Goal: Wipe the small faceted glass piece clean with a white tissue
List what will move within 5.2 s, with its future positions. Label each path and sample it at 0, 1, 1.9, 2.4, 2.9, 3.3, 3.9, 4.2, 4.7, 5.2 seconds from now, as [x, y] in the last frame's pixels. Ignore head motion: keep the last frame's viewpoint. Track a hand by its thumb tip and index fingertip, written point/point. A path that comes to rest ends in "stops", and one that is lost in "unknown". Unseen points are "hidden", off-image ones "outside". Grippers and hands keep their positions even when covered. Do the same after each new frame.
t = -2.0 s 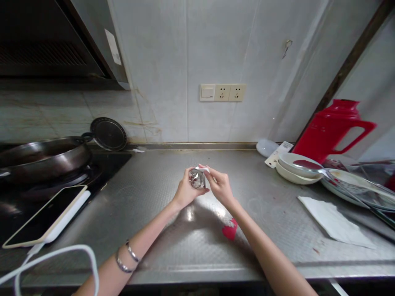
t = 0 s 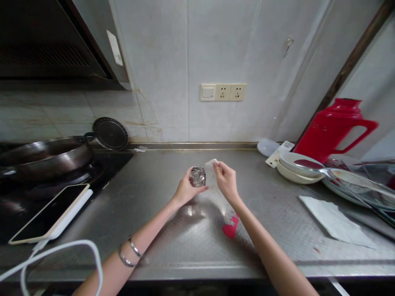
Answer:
small folded white tissue: [210, 164] [206, 168] [206, 169] [200, 178] [199, 172] [194, 177] [202, 168] [200, 173] stops
left hand: [209, 188]/[197, 169] [204, 193]/[198, 166] [206, 190]/[199, 171] [208, 194]/[202, 174] [210, 188]/[204, 176] [205, 180]/[201, 176] [206, 181]/[198, 171] [203, 176]/[195, 171] [204, 179]/[197, 174] [206, 187]/[200, 180]
right hand: [214, 164]/[212, 173] [202, 170]/[198, 173] [207, 170]/[201, 170] [202, 177]/[194, 177] [203, 175]/[195, 172] [200, 181]/[190, 180] [206, 172]/[199, 169] [205, 176]/[197, 174] [204, 175]/[198, 177] [201, 179]/[194, 179]

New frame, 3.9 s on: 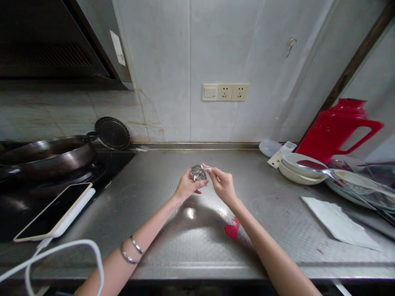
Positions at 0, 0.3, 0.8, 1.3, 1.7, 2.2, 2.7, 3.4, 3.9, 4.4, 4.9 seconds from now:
left hand: [208, 181]/[200, 171] [205, 176]/[197, 171] [206, 178]/[199, 174] [208, 187]/[202, 179] [208, 186]/[200, 177] [210, 185]/[198, 168] [210, 196]/[197, 162] [211, 195]/[202, 170] [209, 190]/[200, 172] [212, 192]/[202, 171] [209, 181]/[200, 170]
right hand: [209, 172]/[201, 169] [208, 176]/[200, 174] [207, 175]/[201, 177] [204, 179]/[196, 179] [209, 169]/[205, 171] [203, 178]/[200, 164] [209, 165]/[203, 170] [213, 165]/[211, 171] [206, 174]/[201, 178] [208, 171]/[202, 172] [210, 173]/[203, 173]

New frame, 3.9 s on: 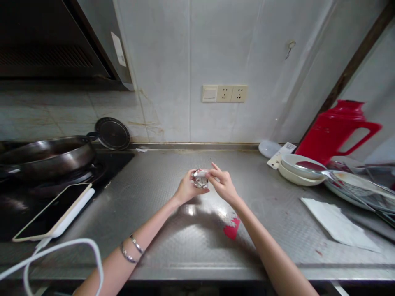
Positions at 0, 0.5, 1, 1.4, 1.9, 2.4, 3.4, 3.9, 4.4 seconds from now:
small faceted glass piece: [200, 179] [201, 179] [197, 175] [199, 180] [200, 179] [194, 171] [199, 175] [201, 181] [199, 177]
small folded white tissue: [201, 173] [205, 169] [202, 170] [196, 173] [207, 167] [196, 178] [204, 165] [204, 168] [207, 167]
left hand: [209, 191]/[200, 172] [211, 192]/[201, 171] [208, 182]/[199, 171] [208, 190]/[201, 174] [208, 188]/[201, 176] [203, 179]/[196, 172] [209, 184]/[201, 173] [207, 201]/[199, 165] [209, 193]/[201, 171]
right hand: [205, 174]/[200, 178] [207, 171]/[201, 173] [209, 174]/[202, 174] [204, 177]/[194, 174] [211, 170]/[204, 171] [203, 179]/[195, 180] [202, 175]/[200, 167] [203, 172]/[199, 173] [210, 169]/[208, 175]

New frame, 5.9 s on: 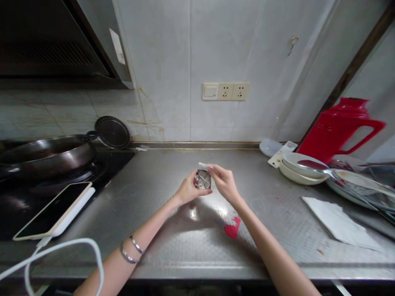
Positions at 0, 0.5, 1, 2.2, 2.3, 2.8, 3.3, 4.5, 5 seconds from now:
small faceted glass piece: [202, 180] [197, 174] hidden [193, 171] [193, 174] [197, 176] [195, 177] [201, 184] [191, 178]
small folded white tissue: [203, 166] [196, 175] [193, 175] [204, 168] [209, 164] [201, 168] [193, 174] [199, 174] [194, 175]
left hand: [211, 191]/[205, 175] [207, 182]/[200, 174] unknown
right hand: [210, 170]/[203, 167] [206, 177]/[196, 176] [205, 179]/[194, 176] [211, 169]/[206, 169] [214, 166]/[209, 166] [206, 171]/[200, 170] [202, 183]/[193, 176] [207, 176]/[200, 175] [204, 180]/[195, 176]

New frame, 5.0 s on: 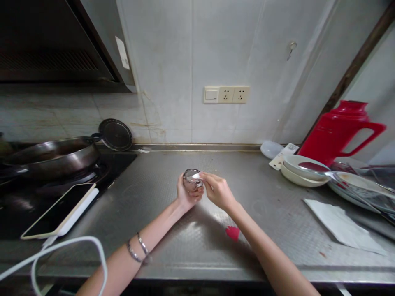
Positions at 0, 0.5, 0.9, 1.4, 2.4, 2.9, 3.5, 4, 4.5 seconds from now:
small faceted glass piece: [193, 179] [190, 179] [194, 177] [195, 178] [195, 182] [189, 178] [202, 179] [200, 187] [196, 178]
small folded white tissue: [196, 176] [190, 181] [187, 184] [191, 182] [198, 173] [191, 182] [188, 185] [198, 176] [206, 172]
right hand: [205, 181]/[197, 178] [200, 189]/[190, 183] [198, 193]/[186, 187] [202, 189]/[192, 184] [208, 179]/[200, 174] [203, 190]/[191, 183] [200, 192]/[189, 189] [209, 180]/[199, 177] [209, 174]/[203, 172]

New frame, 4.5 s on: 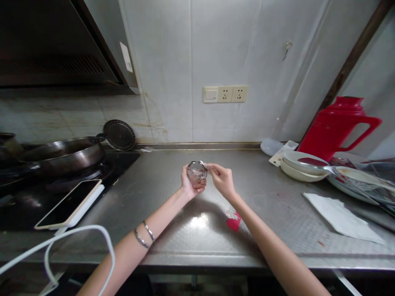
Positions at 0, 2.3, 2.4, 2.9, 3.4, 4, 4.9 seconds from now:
small faceted glass piece: [197, 173] hidden [202, 180] [202, 179] [202, 188] [201, 179] [186, 172]
small folded white tissue: [206, 166] [199, 187] [205, 182] [201, 183] [199, 178] [203, 183] [200, 181]
right hand: [209, 167]/[204, 166] [211, 191]/[200, 189] [215, 184]/[204, 181] [213, 192]/[201, 187] [210, 187]/[200, 180] [216, 191]/[203, 185] [213, 187]/[201, 182]

